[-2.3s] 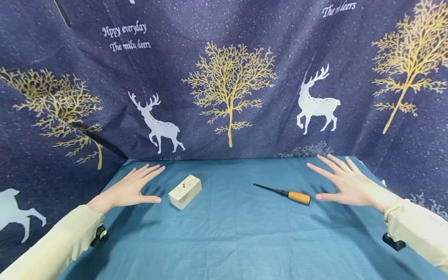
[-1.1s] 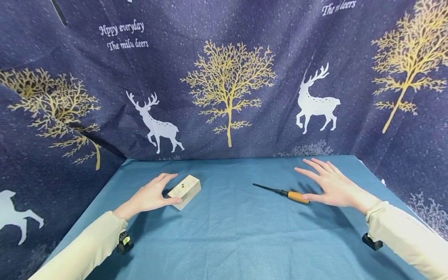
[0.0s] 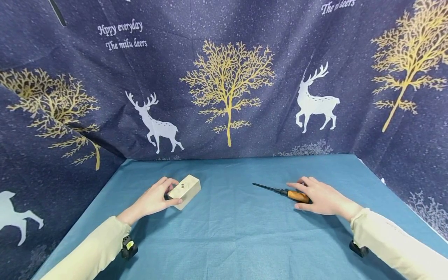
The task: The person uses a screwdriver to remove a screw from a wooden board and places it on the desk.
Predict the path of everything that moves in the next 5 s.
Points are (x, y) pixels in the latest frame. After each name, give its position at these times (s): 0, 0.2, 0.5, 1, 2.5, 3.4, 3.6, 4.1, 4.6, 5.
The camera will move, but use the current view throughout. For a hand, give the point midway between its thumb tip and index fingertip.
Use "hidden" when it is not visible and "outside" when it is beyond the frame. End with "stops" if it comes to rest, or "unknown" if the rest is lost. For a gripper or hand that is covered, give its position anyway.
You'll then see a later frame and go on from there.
light wooden block: (185, 192) (185, 192) (187, 193) (188, 194) (217, 204) (229, 207) (231, 207) (231, 207) (234, 208) (242, 211)
orange-handled screwdriver: (287, 194) (287, 194) (287, 193) (287, 193) (289, 187) (285, 181) (285, 179) (276, 171) (270, 164) (264, 163)
small metal screw: (182, 186) (182, 186) (185, 187) (185, 187) (214, 198) (227, 201) (229, 201) (229, 201) (232, 202) (240, 204)
left hand: (179, 194) (179, 194) (180, 194) (180, 195) (208, 205) (218, 206) (220, 207) (219, 207) (223, 207) (231, 209)
right hand: (290, 196) (291, 197) (293, 198) (294, 200) (300, 191) (293, 179) (291, 174) (281, 164) (272, 150) (267, 147)

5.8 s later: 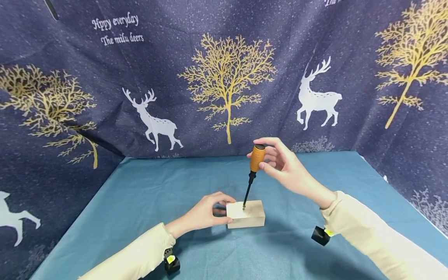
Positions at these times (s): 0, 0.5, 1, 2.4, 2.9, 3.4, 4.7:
right hand: (256, 153) (255, 156) (255, 156) (245, 157) (248, 152) (247, 157) (242, 156)

